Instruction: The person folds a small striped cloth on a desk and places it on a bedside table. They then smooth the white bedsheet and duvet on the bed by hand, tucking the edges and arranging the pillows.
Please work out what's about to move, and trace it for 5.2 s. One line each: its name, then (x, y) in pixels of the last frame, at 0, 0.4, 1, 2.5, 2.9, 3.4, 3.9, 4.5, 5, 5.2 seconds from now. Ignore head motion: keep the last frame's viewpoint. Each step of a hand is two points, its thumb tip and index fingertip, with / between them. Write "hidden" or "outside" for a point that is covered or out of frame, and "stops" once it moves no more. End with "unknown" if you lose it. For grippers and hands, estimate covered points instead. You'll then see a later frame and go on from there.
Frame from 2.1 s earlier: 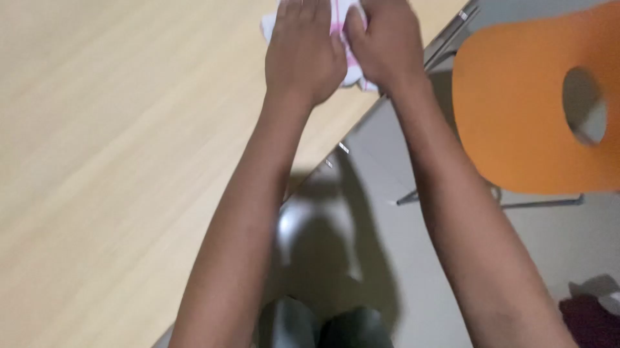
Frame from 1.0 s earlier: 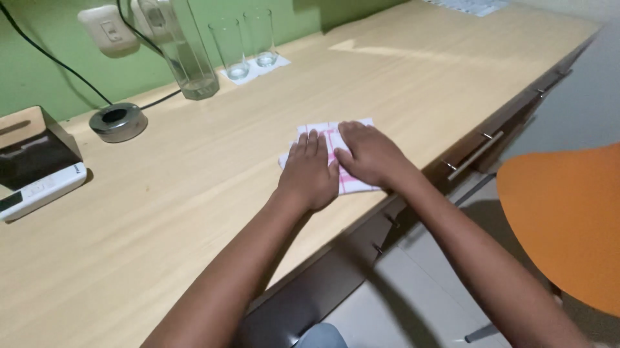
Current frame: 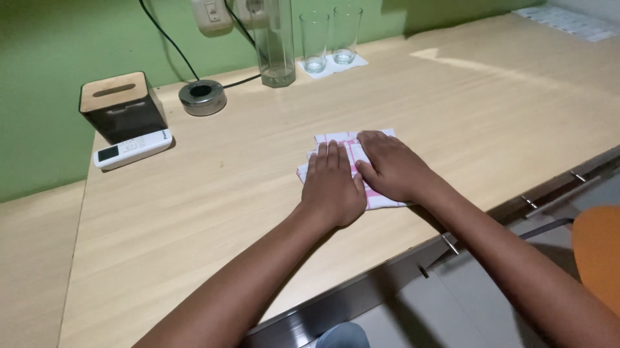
white cloth with pink stripes: (353, 169) (350, 154) (337, 146) (316, 138) (329, 152) (367, 162) (394, 145) (374, 125) (378, 123) (387, 108)
left hand: (359, 176)/(338, 147) (357, 159)/(336, 131) (344, 154)/(323, 128) (322, 145)/(303, 121) (335, 160)/(315, 131) (374, 169)/(351, 138) (398, 150)/(380, 119) (374, 130)/(363, 101) (380, 129)/(371, 102) (388, 112)/(380, 86)
right hand: (360, 165)/(361, 138) (357, 149)/(359, 124) (343, 142)/(345, 117) (322, 136)/(325, 112) (336, 148)/(338, 122) (374, 158)/(376, 130) (401, 140)/(405, 113) (380, 122)/(388, 97) (386, 122)/(395, 97) (395, 105)/(404, 82)

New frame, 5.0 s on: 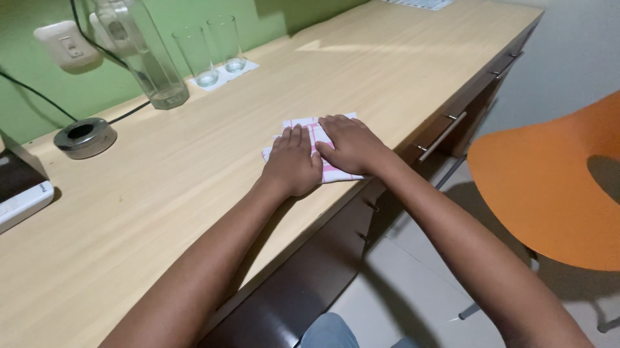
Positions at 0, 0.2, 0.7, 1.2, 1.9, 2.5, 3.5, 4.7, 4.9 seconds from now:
white cloth with pink stripes: (314, 148) (319, 131) (331, 107) (328, 120) (303, 115) (313, 124) (309, 188) (301, 110) (304, 126)
left hand: (317, 154)/(302, 128) (320, 136)/(308, 111) (330, 109)/(318, 85) (329, 116)/(310, 93) (305, 115)/(282, 93) (309, 128)/(301, 98) (313, 199)/(301, 170) (296, 107)/(298, 86) (306, 111)/(303, 85)
right hand: (320, 146)/(323, 120) (324, 128)/(329, 103) (336, 100)/(352, 79) (331, 110)/(346, 89) (308, 106)/(313, 81) (317, 116)/(333, 90) (316, 174)/(329, 143) (302, 119)/(347, 97) (307, 132)/(343, 115)

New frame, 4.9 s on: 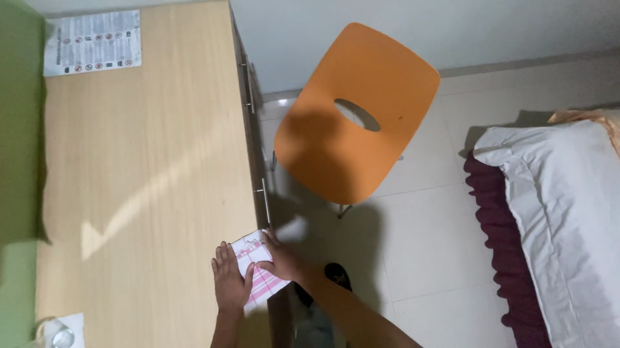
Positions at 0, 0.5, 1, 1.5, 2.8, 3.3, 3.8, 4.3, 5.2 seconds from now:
white cloth with pink stripes: (256, 269) (305, 215) (378, 152) (426, 125) outside outside outside outside outside
left hand: (251, 262)/(225, 243) (298, 214)/(296, 196) (374, 155)/(381, 135) (422, 125)/(432, 106) (514, 9)/outside outside outside outside outside
right hand: (256, 266)/(265, 230) (308, 218)/(318, 192) (383, 154)/(413, 133) (432, 127)/(468, 107) outside outside outside outside outside

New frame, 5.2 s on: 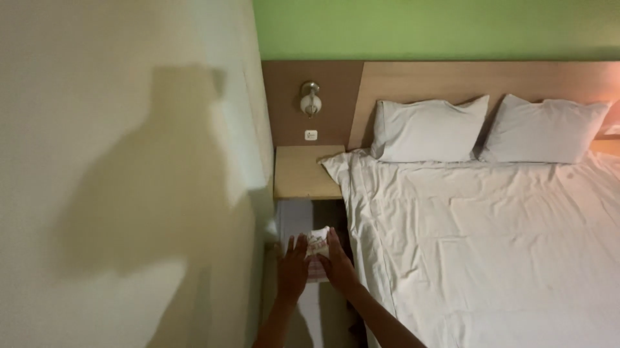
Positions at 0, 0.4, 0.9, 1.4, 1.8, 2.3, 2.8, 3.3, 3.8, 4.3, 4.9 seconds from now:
white cloth with pink stripes: (316, 255) (304, 193) (306, 148) (309, 139) (298, 152) (297, 170) stops
left hand: (310, 256)/(305, 236) (302, 207)/(298, 190) (305, 170)/(301, 155) (308, 164)/(304, 152) (299, 175)/(296, 163) (300, 185)/(296, 177) (303, 179)/(296, 171) (303, 170)/(298, 165) (301, 170)/(297, 164) (302, 172)/(298, 165) (299, 176)/(296, 168)
right hand: (317, 254)/(330, 228) (309, 204)/(320, 183) (311, 169)/(321, 151) (313, 155)/(320, 141) (304, 168)/(310, 155) (302, 181)/(306, 170) (303, 180)/(305, 172) (305, 172)/(308, 165) (303, 171)/(306, 163) (304, 171)/(304, 165) (304, 175)/(305, 168)

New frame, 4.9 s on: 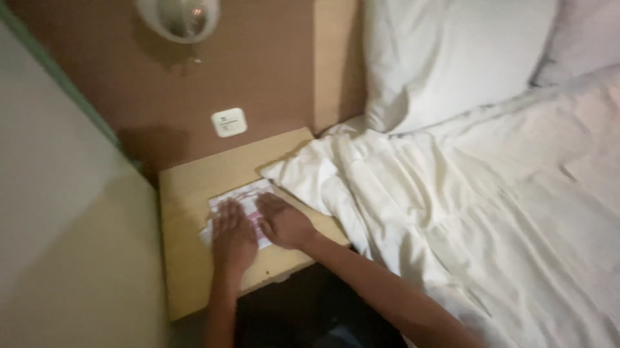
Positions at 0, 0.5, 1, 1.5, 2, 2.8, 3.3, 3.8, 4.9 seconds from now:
white cloth with pink stripes: (244, 218) (276, 235) stops
left hand: (248, 222)/(235, 203) (339, 210)/(331, 189) (409, 209)/(401, 187) (407, 199)/(379, 176) (406, 189)/(388, 170) (337, 180)/(317, 165) (331, 183)/(309, 171) (358, 168)/(344, 159) (407, 180)/(383, 161)
right hand: (261, 221)/(260, 201) (354, 210)/(358, 187) (434, 202)/(442, 182) (413, 195)/(430, 176) (417, 185)/(429, 167) (375, 179)/(381, 157) (346, 202)/(357, 174) (372, 192)/(374, 170) (420, 167)/(433, 155)

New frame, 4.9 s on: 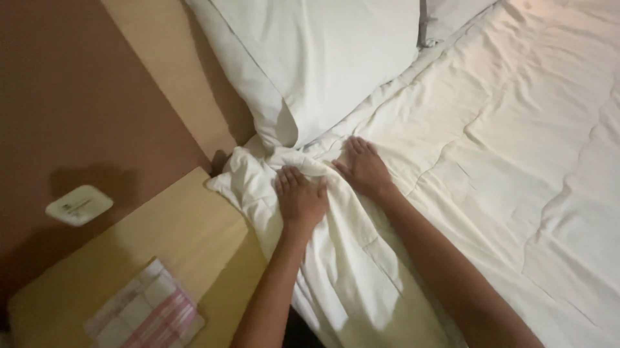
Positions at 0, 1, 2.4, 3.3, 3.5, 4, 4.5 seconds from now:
white duvet: (465, 193) (465, 193) (465, 193) (582, 299) (591, 281) (566, 266) (532, 251)
left hand: (322, 183)/(290, 166) (308, 219)/(280, 200) (335, 275)/(307, 245) (428, 251)/(412, 214) (427, 217)/(407, 183) (430, 159)/(417, 143) (438, 154)/(433, 144)
right hand: (333, 163)/(347, 142) (344, 190)/(352, 167) (378, 288)/(400, 251) (477, 245)/(506, 229) (482, 218)/(503, 203) (493, 177)/(504, 167) (486, 162)/(488, 151)

